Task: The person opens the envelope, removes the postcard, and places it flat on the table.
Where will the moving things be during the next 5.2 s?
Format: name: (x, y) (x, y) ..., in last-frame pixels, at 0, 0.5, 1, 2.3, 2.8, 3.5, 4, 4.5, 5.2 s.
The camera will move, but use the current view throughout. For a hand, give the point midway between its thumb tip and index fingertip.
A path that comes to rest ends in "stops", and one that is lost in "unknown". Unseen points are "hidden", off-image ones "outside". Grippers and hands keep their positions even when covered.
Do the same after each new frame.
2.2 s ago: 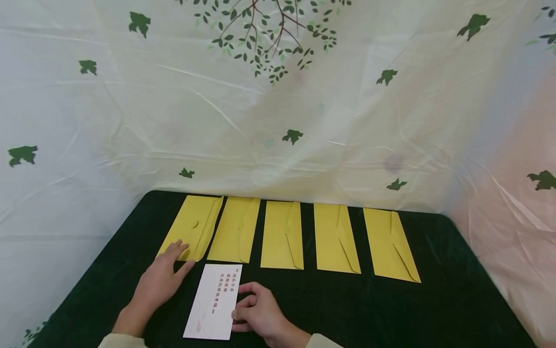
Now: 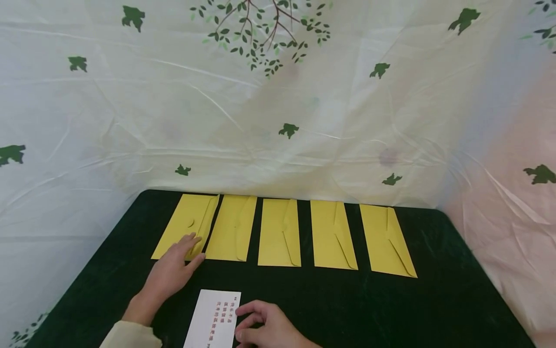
left hand: (204, 247) (218, 248) (226, 247) (235, 248) stops
right hand: (240, 323) (236, 291) (240, 261) (238, 238) (236, 241) (234, 243) (234, 244) (235, 242) (240, 242)

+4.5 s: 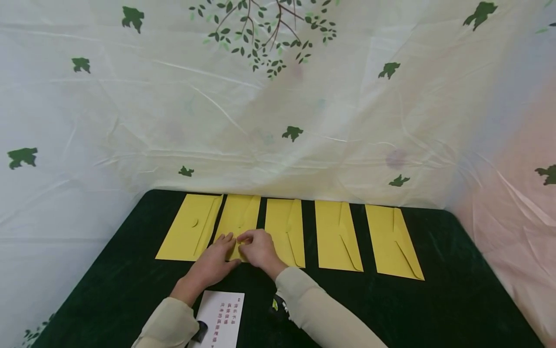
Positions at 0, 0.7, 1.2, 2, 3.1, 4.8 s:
right hand: (239, 244) (245, 245) (248, 244) (257, 240) (263, 237) (260, 227)

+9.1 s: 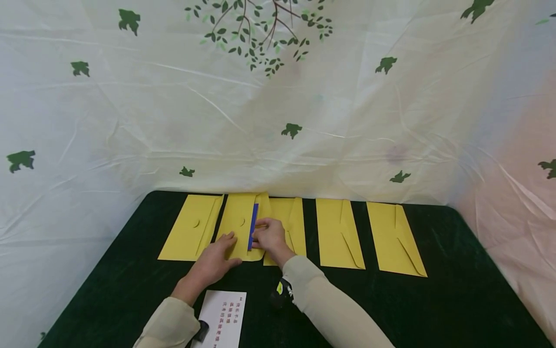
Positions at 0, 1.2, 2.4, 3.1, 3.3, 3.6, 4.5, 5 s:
right hand: (254, 229) (256, 229) (259, 229) (262, 227) (263, 228) stops

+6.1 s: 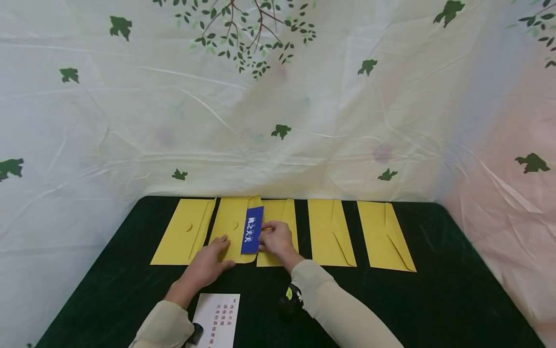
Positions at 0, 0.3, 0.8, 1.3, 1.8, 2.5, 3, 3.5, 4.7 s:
blue postcard with white text: (252, 230) (253, 230) (254, 230) (255, 230) (256, 229) (257, 229) (258, 228) (260, 228) (268, 251)
right hand: (261, 231) (262, 230) (265, 230) (266, 230) (268, 230) (270, 230) (273, 228) (276, 228) (287, 251)

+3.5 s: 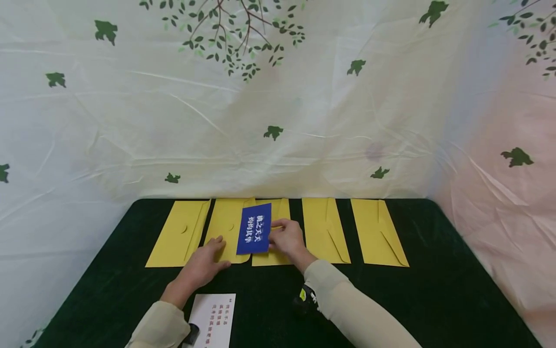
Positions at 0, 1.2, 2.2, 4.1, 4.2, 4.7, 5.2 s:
blue postcard with white text: (254, 229) (263, 253) (266, 292) outside stops
right hand: (270, 229) (281, 252) (289, 290) outside outside (296, 341) (296, 309)

